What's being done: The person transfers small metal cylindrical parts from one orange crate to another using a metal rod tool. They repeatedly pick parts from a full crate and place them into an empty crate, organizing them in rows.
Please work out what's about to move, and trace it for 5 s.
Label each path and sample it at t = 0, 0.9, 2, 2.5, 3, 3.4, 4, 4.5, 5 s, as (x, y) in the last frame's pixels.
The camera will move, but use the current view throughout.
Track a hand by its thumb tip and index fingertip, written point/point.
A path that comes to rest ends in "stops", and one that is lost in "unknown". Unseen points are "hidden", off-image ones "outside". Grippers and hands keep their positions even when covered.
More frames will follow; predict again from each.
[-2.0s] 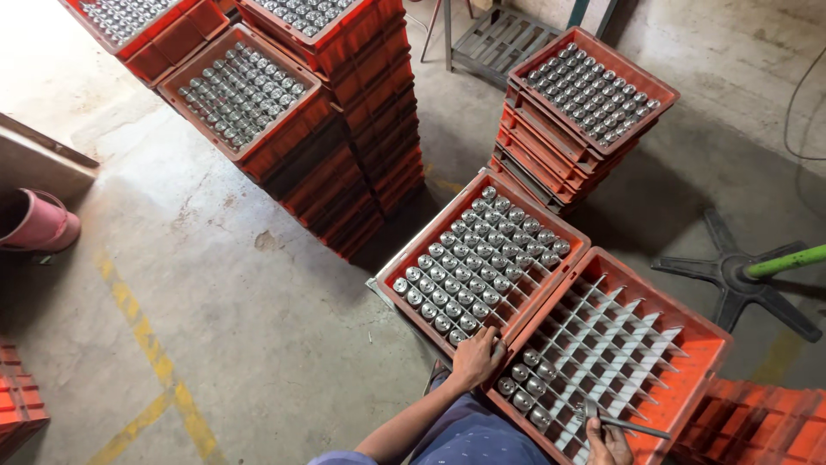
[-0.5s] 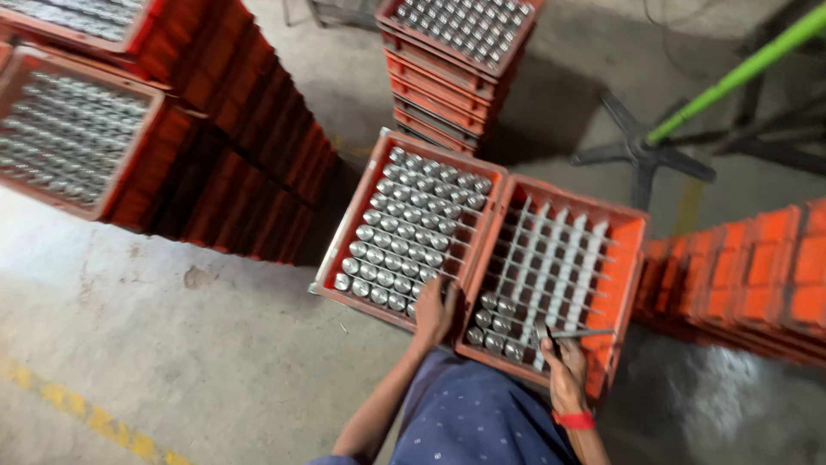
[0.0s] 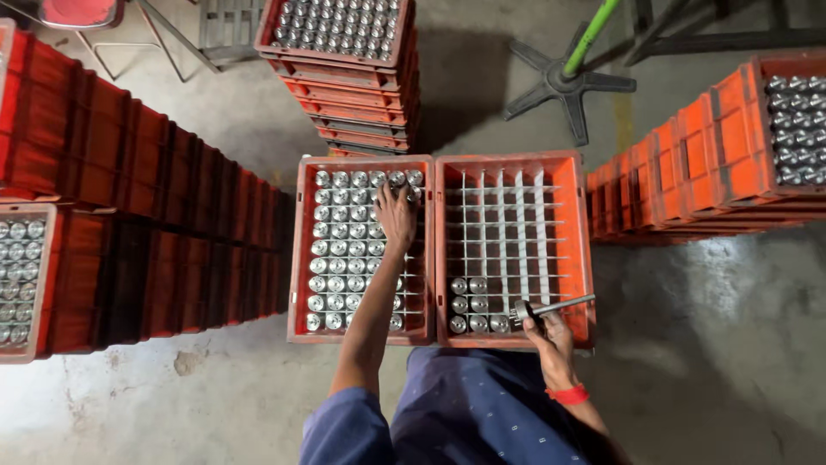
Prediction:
metal rod tool with round head: (549, 307) (525, 289) (569, 313) (577, 336) (537, 286) (543, 299) (575, 302) (550, 304) (537, 294)
metal cylindrical part: (412, 195) (484, 319) (497, 308) stops
metal cylindrical part: (416, 178) (416, 178) (416, 178) (403, 186) (488, 315) (507, 335) (516, 328) stops
metal cylindrical part: hidden (394, 306) (394, 306) (394, 306) (394, 306) (394, 306) (394, 306) (368, 312) (493, 333)
left hand: (418, 195)/(406, 176) (489, 329)/(479, 315) (408, 207)/(404, 186) (417, 192)/(397, 179) (488, 325)/(481, 311) (518, 348)/(499, 321) (418, 324)/(418, 312) (381, 320)/(365, 303) (501, 342)/(490, 327)
right hand: (525, 320)/(527, 306) (503, 319)/(502, 299) (542, 326)/(544, 313) (548, 346)/(550, 333) (511, 313)/(512, 292) (526, 324)/(522, 306) (551, 318)/(551, 307) (526, 324)/(526, 310) (515, 325)/(512, 303)

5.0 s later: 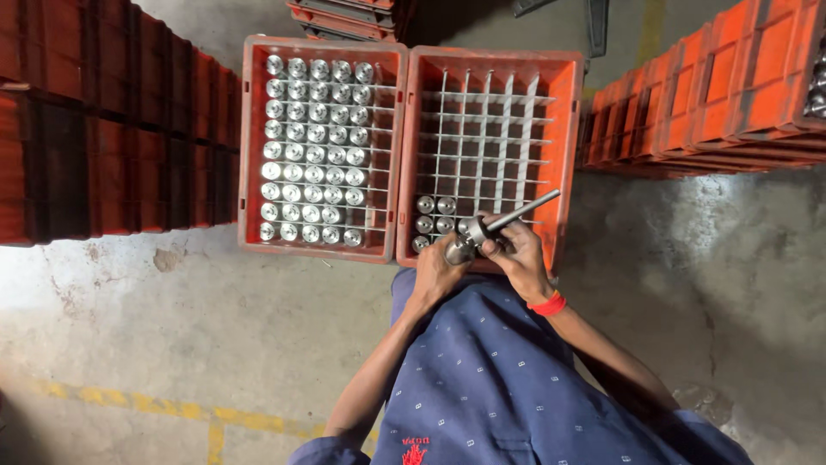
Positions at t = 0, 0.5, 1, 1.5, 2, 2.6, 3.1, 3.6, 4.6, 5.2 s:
metal rod tool with round head: (511, 216) (546, 225) (558, 236) (523, 229) (504, 216) (554, 224) (567, 232) (533, 229) (559, 228) (591, 241)
metal cylindrical part: (460, 252) (481, 252) (486, 229) stops
metal cylindrical part: (352, 238) (352, 238) (352, 238) (344, 239) (437, 238) (481, 255) (501, 255) stops
metal cylindrical part: (332, 216) (332, 216) (332, 216) (332, 216) (332, 216) (332, 216) (332, 216) (324, 220) (490, 254) (527, 257)
left hand: (468, 261)/(460, 245) (487, 269)/(477, 242) (406, 249)/(414, 230) (354, 245)/(339, 239) (443, 245)/(439, 227) (489, 274)/(480, 246) (419, 250)/(433, 233) (337, 227)/(315, 214) (496, 274)/(485, 243) (413, 247)/(418, 234)
right hand: (482, 246)/(484, 222) (518, 242)/(520, 226) (528, 250)/(532, 242) (494, 247)/(498, 231) (475, 242)/(477, 222) (527, 242)/(528, 225) (537, 251)/(544, 233) (504, 249)/(507, 231) (531, 245)/(530, 231) (554, 252)/(560, 237)

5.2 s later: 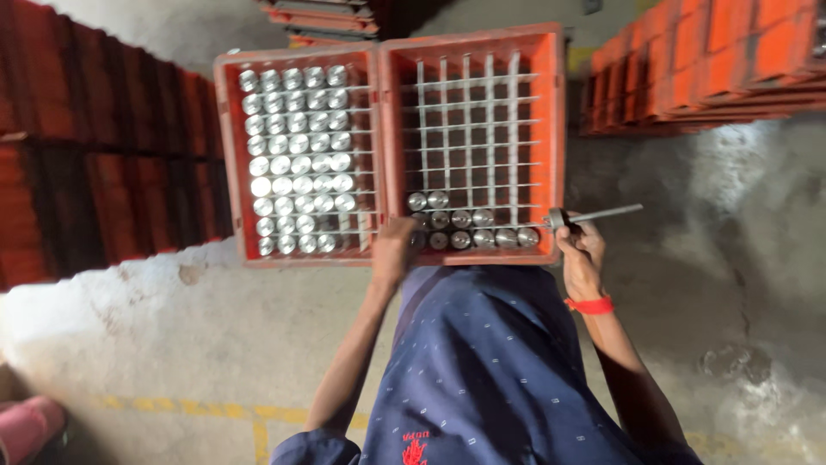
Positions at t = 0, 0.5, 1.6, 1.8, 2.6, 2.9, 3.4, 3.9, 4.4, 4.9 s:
metal rod tool with round head: (594, 214) (533, 208) (547, 202) (586, 190) (540, 202) (516, 210) (510, 217) (615, 193) (600, 210) (581, 208)
metal cylindrical part: (327, 243) (325, 244) (482, 239) (498, 221) (496, 202) (496, 202) (496, 202) (496, 202) (497, 203) (505, 213)
metal cylindrical part: (345, 201) (345, 201) (345, 201) (345, 201) (346, 202) (339, 209) (468, 241) (524, 218) (530, 214) (530, 214)
left hand: (413, 241)/(416, 227) (339, 249)/(319, 240) (497, 257)/(481, 228) (478, 242)/(506, 208) (361, 209)/(342, 193) (362, 206)/(358, 201) (481, 253)/(474, 227) (510, 242)/(526, 204) (487, 184)/(489, 189) (357, 208)/(335, 184)
right hand: (556, 230)/(561, 214) (505, 231)/(507, 214) (523, 220)/(521, 206) (554, 207)/(556, 193) (511, 224)/(514, 209) (489, 235)/(491, 217) (483, 246)/(486, 222) (579, 208)/(583, 193) (568, 224)/(569, 212) (548, 225)/(551, 214)

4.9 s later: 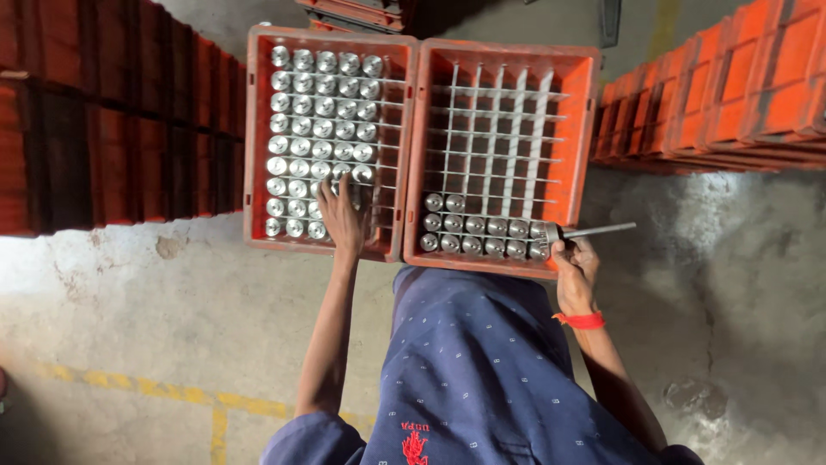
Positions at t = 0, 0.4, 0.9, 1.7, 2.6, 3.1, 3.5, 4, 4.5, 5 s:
metal rod tool with round head: (589, 231) (549, 228) (526, 210) (593, 212) (530, 225) (517, 224) (572, 215) (572, 233) (535, 229) (518, 216)
metal cylindrical part: (361, 173) (353, 181) (459, 235) (476, 205) stops
metal cylindrical part: (339, 192) (339, 192) (339, 192) (339, 192) (332, 199) (468, 246) (490, 231) (502, 207) stops
metal cylindrical part: (341, 171) (341, 171) (341, 171) (341, 171) (341, 171) (341, 171) (341, 171) (341, 171) (341, 176) (449, 240)
left hand: (366, 202)/(347, 175) (366, 190)/(345, 175) (457, 245)/(454, 230) (454, 228)/(478, 201) (355, 211)/(335, 192) (473, 256)/(467, 236) (491, 248)/(478, 215) (405, 206)/(409, 193) (348, 189)/(325, 172) (462, 243)/(452, 233)
right hand: (554, 243)/(558, 233) (519, 245)/(523, 230) (492, 233)/(495, 215) (562, 224)/(565, 213) (500, 241)/(502, 227) (488, 248)/(491, 227) (541, 225)/(542, 214) (540, 244)/(546, 228) (505, 244)/(508, 231) (489, 239)/(492, 223)

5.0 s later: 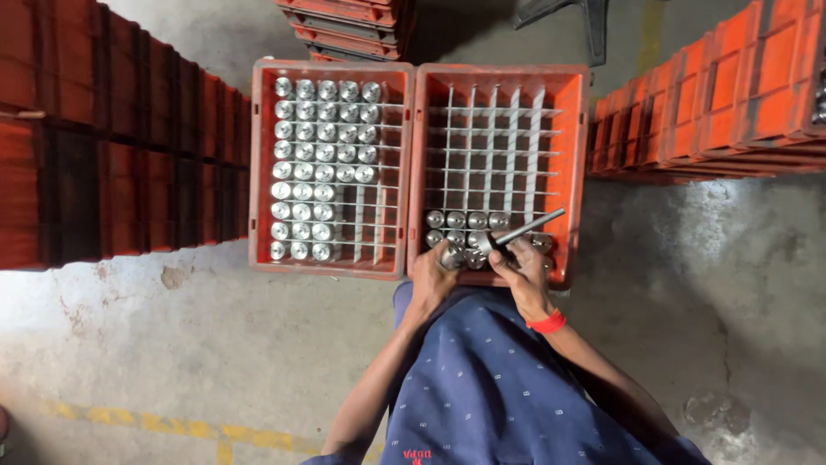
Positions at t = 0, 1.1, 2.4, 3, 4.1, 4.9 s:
metal rod tool with round head: (519, 231) (591, 248) (556, 247) (624, 234) (534, 250) (523, 239)
metal cylindrical part: (452, 257) hidden (520, 223) stops
metal cylindrical part: (365, 173) (365, 173) (493, 273) (513, 251) (543, 224) (543, 224)
metal cylindrical part: (345, 172) (345, 172) (345, 172) (345, 172) (347, 176) (467, 261)
left hand: (465, 260)/(455, 251) (447, 249)/(453, 223) (496, 283)/(492, 262) (523, 269)/(505, 236) (368, 182)/(351, 161) (473, 269)/(469, 255)
right hand: (491, 255)/(494, 239) (557, 261)/(562, 246) (522, 275)/(524, 253) (588, 250)/(591, 236) (500, 265)/(507, 247) (490, 266)/(492, 242)

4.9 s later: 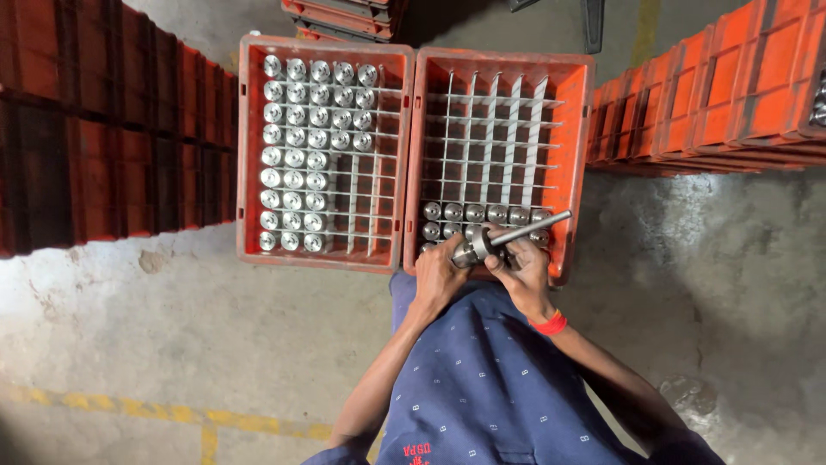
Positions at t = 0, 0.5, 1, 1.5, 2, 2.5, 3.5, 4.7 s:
metal rod tool with round head: (520, 231) (563, 224) (567, 235) (551, 243) (529, 225) (515, 232) (571, 243) (531, 221)
metal cylindrical part: (465, 253) (464, 248) (441, 188) stops
metal cylindrical part: (361, 141) (361, 141) (361, 141) (363, 140) (439, 220) (476, 258) (477, 190) (477, 190)
metal cylindrical part: (339, 139) (339, 139) (339, 139) (339, 139) (339, 139) (339, 139) (339, 139) (448, 230)
left hand: (468, 260)/(464, 246) (473, 264)/(461, 227) (411, 212)/(427, 190) (387, 146)/(369, 121) (454, 227)/(441, 212) (487, 275)/(481, 253) (382, 163)/(365, 158) (459, 236)/(451, 216)
right hand: (486, 259)/(488, 233) (532, 242)/(533, 223) (530, 249)/(537, 234) (516, 256)/(525, 238) (496, 245)/(500, 225) (496, 262)/(494, 239) (535, 255)/(542, 239) (500, 246)/(502, 222)

